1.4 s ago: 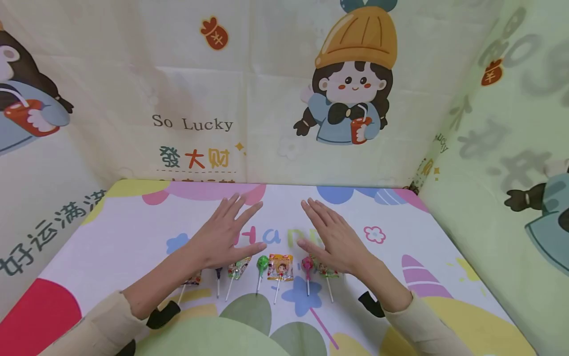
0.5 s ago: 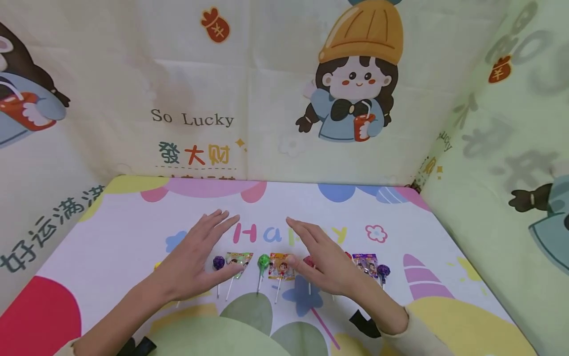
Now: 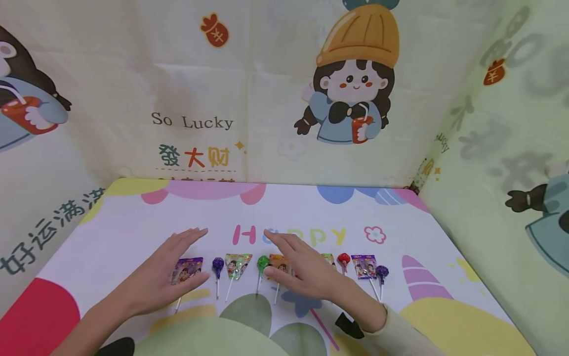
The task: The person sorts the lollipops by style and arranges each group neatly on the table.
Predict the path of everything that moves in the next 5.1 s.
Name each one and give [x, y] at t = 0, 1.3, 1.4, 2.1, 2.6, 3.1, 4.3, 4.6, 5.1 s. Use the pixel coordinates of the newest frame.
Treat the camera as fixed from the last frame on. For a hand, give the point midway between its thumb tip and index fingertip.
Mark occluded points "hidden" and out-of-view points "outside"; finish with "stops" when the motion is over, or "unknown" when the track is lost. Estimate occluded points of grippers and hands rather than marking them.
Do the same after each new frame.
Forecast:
lollipop in flat purple wrapper: [188, 271] [188, 271] [188, 271] [187, 272] [187, 271] [186, 270] [186, 266] [186, 251] [186, 229]
left hand: [205, 255] [184, 274] [184, 276] [184, 279] [183, 279] [183, 278] [184, 272] [184, 258] [183, 235]
right hand: [264, 254] [232, 271] [230, 272] stops

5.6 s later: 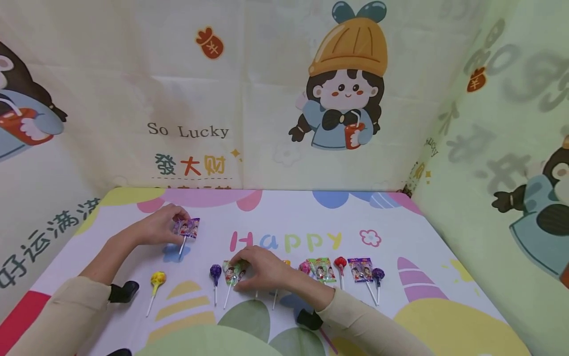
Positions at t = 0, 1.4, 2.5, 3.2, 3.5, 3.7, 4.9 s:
lollipop in flat green wrapper: [234, 272] [235, 271] [228, 242] [215, 229] stops
right hand: [230, 281] [232, 277] [224, 248] [209, 232] [207, 231] [207, 231] [214, 230]

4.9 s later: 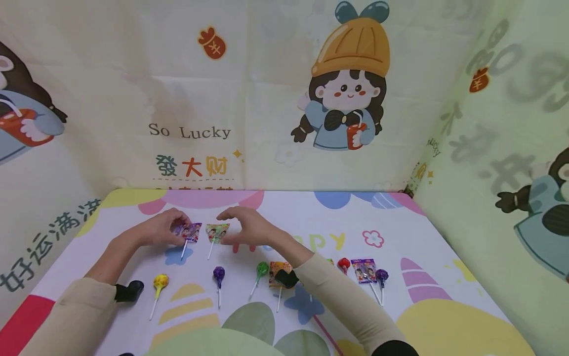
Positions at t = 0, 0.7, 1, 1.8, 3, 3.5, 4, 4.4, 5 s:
right hand: [217, 232] [260, 257] [273, 264] [280, 275] [278, 279] stops

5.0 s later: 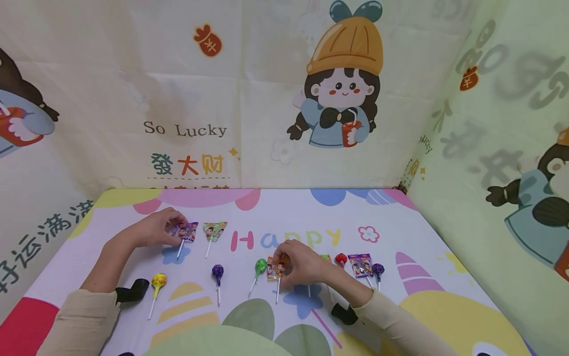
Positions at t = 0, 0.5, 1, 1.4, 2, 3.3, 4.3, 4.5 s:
lollipop in flat orange wrapper: [280, 268] [280, 260] [277, 244] [271, 234] [263, 229] [244, 229] stops
right hand: [277, 276] [278, 270] [275, 252] [269, 244] [261, 236] [241, 233] stops

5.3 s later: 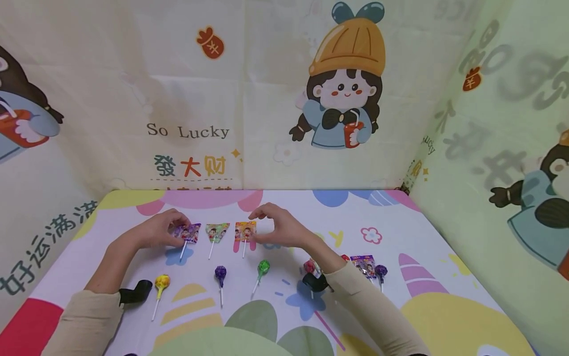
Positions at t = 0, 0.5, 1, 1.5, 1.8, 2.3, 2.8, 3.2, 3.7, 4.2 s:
right hand: [250, 231] [260, 237] [271, 246] [284, 251] [290, 254] [303, 257] [317, 259] [326, 265] [328, 271] [326, 274]

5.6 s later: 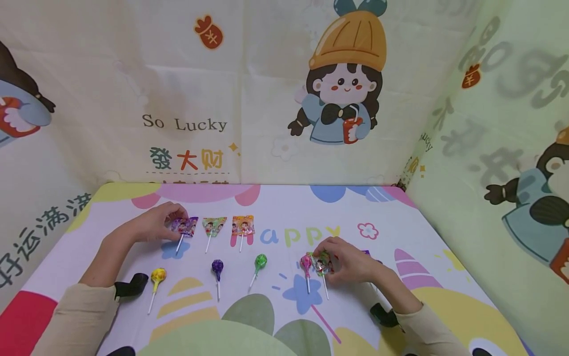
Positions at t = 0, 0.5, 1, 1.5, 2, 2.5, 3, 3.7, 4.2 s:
lollipop in flat green wrapper: [321, 263] [321, 262] [321, 264] [321, 262] [323, 259] [324, 251] [316, 235] [303, 228] [292, 225]
right hand: [321, 270] [321, 268] [321, 269] [319, 271] [322, 265] [322, 255] [314, 242] [301, 233] [290, 230]

